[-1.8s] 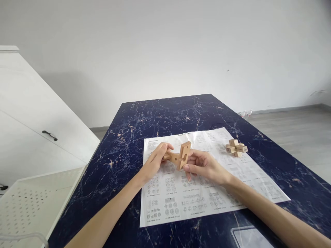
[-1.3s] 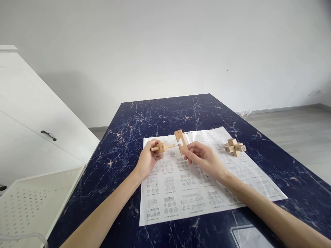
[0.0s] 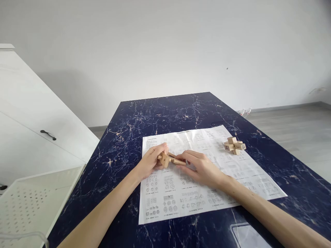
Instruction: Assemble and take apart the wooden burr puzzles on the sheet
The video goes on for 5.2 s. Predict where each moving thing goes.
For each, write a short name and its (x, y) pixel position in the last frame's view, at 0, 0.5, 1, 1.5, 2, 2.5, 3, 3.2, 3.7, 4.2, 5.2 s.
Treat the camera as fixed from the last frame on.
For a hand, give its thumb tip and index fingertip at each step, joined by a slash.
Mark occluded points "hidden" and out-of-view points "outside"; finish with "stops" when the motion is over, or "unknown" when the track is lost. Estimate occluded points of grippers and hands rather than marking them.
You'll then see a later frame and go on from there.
flat slotted wooden slat: (164, 160) (165, 162) (165, 164) (167, 165) (169, 152) stops
flat notched wooden slat: (175, 161) (176, 161) (176, 162) (177, 163) (179, 152) (178, 151) (178, 152) (178, 151) (179, 150) stops
left hand: (168, 143)/(162, 159) (169, 145)/(164, 160) (166, 148)/(166, 164) (168, 147)/(166, 161) (180, 168)/(173, 138) (178, 163)/(174, 140) (177, 163)/(173, 141) (178, 163)/(173, 141) stops
right hand: (178, 166)/(176, 164) (180, 164)/(175, 162) (182, 163)/(179, 165) (178, 167)/(174, 161) (182, 154)/(181, 152) (182, 154)/(180, 150) (182, 154)/(180, 150) (182, 154)/(180, 150) stops

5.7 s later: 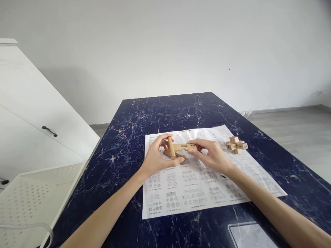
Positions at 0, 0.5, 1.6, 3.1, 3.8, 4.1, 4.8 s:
flat notched wooden slat: (177, 156) (177, 156) (179, 159) (158, 145) (143, 144) stops
flat slotted wooden slat: (172, 148) (156, 140) (170, 165) (157, 149) (141, 150) stops
flat notched wooden slat: (184, 147) (191, 140) (182, 153) (160, 141) (146, 139) stops
left hand: (182, 160)/(175, 138) (165, 144)/(159, 131) (184, 174)/(172, 159) (166, 146)/(162, 140) (168, 148)/(172, 142) (166, 146)/(169, 141) (166, 147)/(168, 141)
right hand: (187, 150)/(185, 146) (197, 140)/(204, 150) (189, 153)/(186, 154) (191, 151)/(186, 151) (191, 151)/(186, 151) (191, 151)/(185, 151) (216, 134)/(217, 125)

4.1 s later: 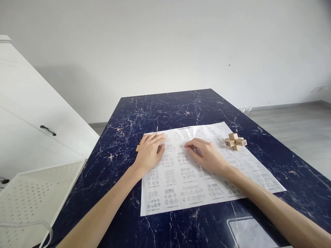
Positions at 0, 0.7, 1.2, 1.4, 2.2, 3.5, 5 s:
notched wooden burr block: (235, 142) (237, 139) (237, 138) (237, 138) (213, 140) (192, 159) (180, 149)
notched wooden burr block: hidden hidden hidden hidden hidden (188, 163) (174, 148)
notched wooden burr block: hidden hidden hidden hidden hidden (197, 164) (186, 151)
left hand: (165, 144)/(168, 139) (164, 145)/(167, 139) (165, 145)/(167, 139) (165, 145)/(167, 139) (165, 146)/(167, 142) (187, 158)/(188, 151) (183, 157)/(181, 140)
right hand: (189, 148)/(184, 148) (215, 131)/(216, 122) (216, 136)/(209, 129) (221, 141)/(208, 129) (208, 137)/(199, 137) (195, 152)/(202, 146) (185, 154)/(190, 160)

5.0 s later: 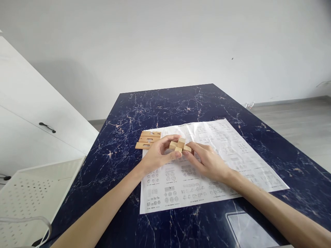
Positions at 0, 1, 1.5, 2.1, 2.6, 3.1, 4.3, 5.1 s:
notched wooden burr block: (180, 146) (180, 147) (177, 145) (181, 144) (178, 147) (179, 149) (181, 154) (195, 181)
notched wooden burr block: (174, 145) (174, 145) (172, 144) (174, 142) (173, 143) (174, 151) (175, 155) (185, 173)
notched wooden burr block: (187, 148) (187, 147) (184, 144) (185, 145) (183, 145) (186, 146) (190, 153) (210, 184)
left hand: (183, 154)/(181, 136) (181, 148)/(184, 141) (169, 137)/(183, 139) (184, 154)/(184, 141) (186, 155)/(182, 146) (191, 158)/(179, 144) (193, 166)/(186, 151) (207, 219)/(214, 170)
right hand: (185, 152)/(190, 158) (185, 150)/(190, 158) (186, 152)/(183, 145) (188, 147)/(185, 143) (183, 154)/(187, 158) (187, 154)/(192, 160) (184, 163)/(186, 171) (198, 192)/(190, 192)

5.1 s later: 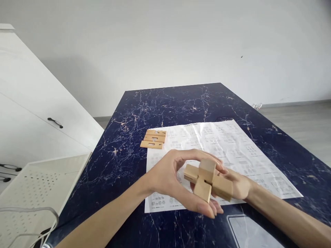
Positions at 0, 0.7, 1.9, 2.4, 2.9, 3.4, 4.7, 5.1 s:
notched wooden burr block: (205, 183) (197, 163) (194, 159) (194, 167) (190, 162) (188, 158) (183, 156) (186, 163)
notched wooden burr block: (193, 174) (185, 157) (186, 157) (186, 163) (184, 158) (180, 154) (197, 150) (190, 153)
notched wooden burr block: (221, 187) (205, 166) (202, 156) (204, 165) (199, 159) (195, 154) (202, 143) (196, 146)
left hand: (219, 224)/(226, 172) (210, 192)/(212, 157) (209, 173)/(199, 145) (209, 188)/(206, 154) (204, 184)/(202, 152) (201, 175)/(196, 146) (198, 166)/(186, 150) (202, 167)/(192, 155)
right hand: (207, 194)/(197, 193) (191, 176)/(190, 182) (192, 163)/(194, 169) (192, 171)/(195, 178) (189, 168)/(191, 175) (193, 154)/(179, 143) (206, 135)/(203, 152) (198, 139)/(198, 153)

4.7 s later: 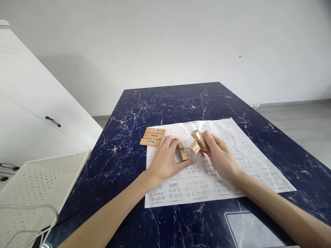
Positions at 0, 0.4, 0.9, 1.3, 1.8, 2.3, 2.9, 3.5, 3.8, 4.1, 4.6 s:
notched wooden burr block: (195, 147) (189, 149) (182, 144) (182, 144) (182, 144) (183, 146) (181, 145) (174, 143) (175, 148) (178, 149) (174, 155)
notched wooden burr block: (200, 141) (194, 143) (189, 140) (189, 140) (190, 138) (191, 142) (194, 144) (193, 145) (190, 148) (188, 151) (187, 154)
left hand: (196, 163)/(184, 148) (200, 164)/(190, 152) (183, 146)/(180, 155) (185, 146)/(177, 157) (185, 146)/(179, 157) (187, 148)/(183, 160) (184, 143)/(182, 156) (177, 143)/(168, 153) (176, 149)/(167, 157) (179, 153)/(171, 157) (173, 138)/(174, 145)
right hand: (204, 132)/(201, 149) (197, 136)/(196, 150) (188, 146)/(188, 154) (187, 147)/(190, 156) (191, 144)/(193, 158) (193, 148)/(198, 161) (196, 149)/(195, 167) (190, 150)/(209, 157) (189, 153)/(205, 160) (187, 156)/(202, 162) (187, 160)/(195, 159)

